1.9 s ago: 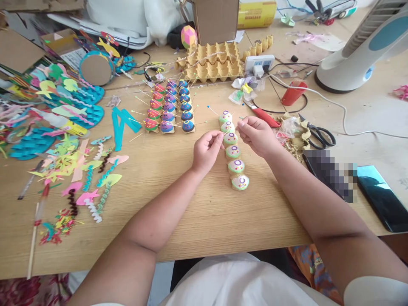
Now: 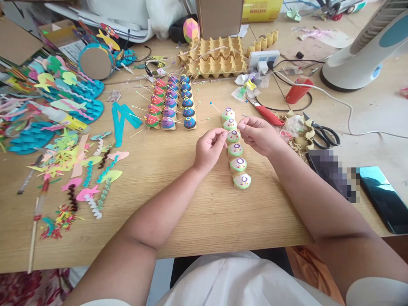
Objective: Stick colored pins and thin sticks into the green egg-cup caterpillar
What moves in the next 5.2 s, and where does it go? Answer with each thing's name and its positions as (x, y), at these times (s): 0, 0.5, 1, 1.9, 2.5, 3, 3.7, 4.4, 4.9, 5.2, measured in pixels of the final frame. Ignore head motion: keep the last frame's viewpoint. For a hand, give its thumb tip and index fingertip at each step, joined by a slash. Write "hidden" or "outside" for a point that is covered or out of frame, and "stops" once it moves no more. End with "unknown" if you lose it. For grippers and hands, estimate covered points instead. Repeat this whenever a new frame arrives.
right hand: (237, 125)/(241, 129) (235, 130)/(234, 129) (236, 126)/(233, 130) (237, 125)/(235, 129) (236, 123)/(234, 132) (234, 126)/(235, 132) (238, 124)/(236, 130) (234, 126)/(233, 132) (239, 120)/(233, 131) (228, 133)/(232, 132)

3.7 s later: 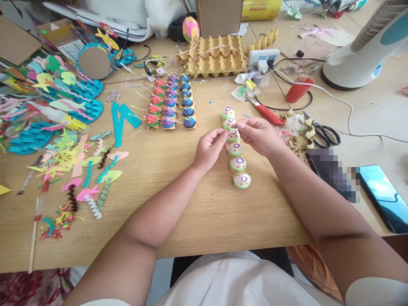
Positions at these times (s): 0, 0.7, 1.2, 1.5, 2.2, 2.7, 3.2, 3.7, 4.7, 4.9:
thin stick with blue tip: (231, 129) (231, 129) (231, 129) (232, 129) (249, 116) (250, 113) (248, 114) stops
left hand: (229, 131)/(230, 134) (230, 130)/(229, 134) (228, 130)/(228, 132) (229, 131)/(229, 133) (221, 128)/(219, 124) (223, 135)/(221, 122) (227, 133)/(223, 120) (228, 134)/(225, 121) (223, 134)/(220, 119) (219, 133)/(221, 119)
right hand: (237, 123)/(236, 130) (234, 125)/(233, 131) (239, 119)/(232, 130) (228, 132)/(232, 131) (242, 113)/(252, 120) (241, 115)/(247, 122) (239, 115)/(245, 122) (238, 115)/(243, 121) (239, 119)/(242, 123) (239, 119)/(241, 123)

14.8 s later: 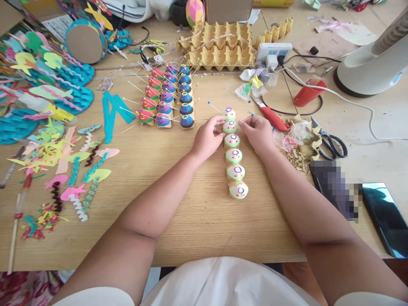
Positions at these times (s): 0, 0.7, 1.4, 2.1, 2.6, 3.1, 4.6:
thin stick with blue tip: (248, 117) (248, 117) (253, 117) (258, 118) (257, 117) (268, 117) (236, 148)
left hand: (223, 135)/(226, 120) (223, 135)/(226, 120) (218, 131)/(222, 118) (208, 113)/(218, 107) (196, 136)/(196, 133) (198, 135)/(200, 138) (241, 151)/(237, 144)

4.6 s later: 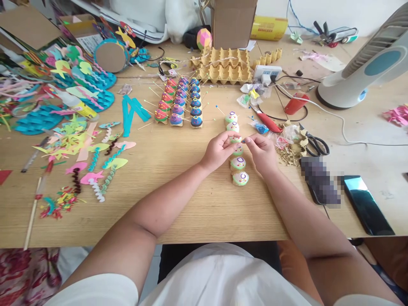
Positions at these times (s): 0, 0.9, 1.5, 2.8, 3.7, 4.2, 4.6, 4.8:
thin stick with blue tip: (240, 141) (236, 134) (238, 140) (239, 141) (234, 134) (235, 133) (236, 135) (240, 137)
left hand: (244, 142)/(240, 138) (234, 133)/(234, 134) (238, 137)/(238, 136) (240, 141)/(238, 141) (234, 134)/(232, 136) (232, 132)/(232, 133) (235, 136)/(232, 138) (240, 140)/(237, 141)
right hand: (243, 136)/(243, 144) (252, 131)/(254, 135) (243, 137)/(241, 143) (245, 137)/(249, 142) (251, 135)/(253, 128) (252, 133)/(255, 128) (252, 132)/(254, 130) (241, 139)/(241, 138)

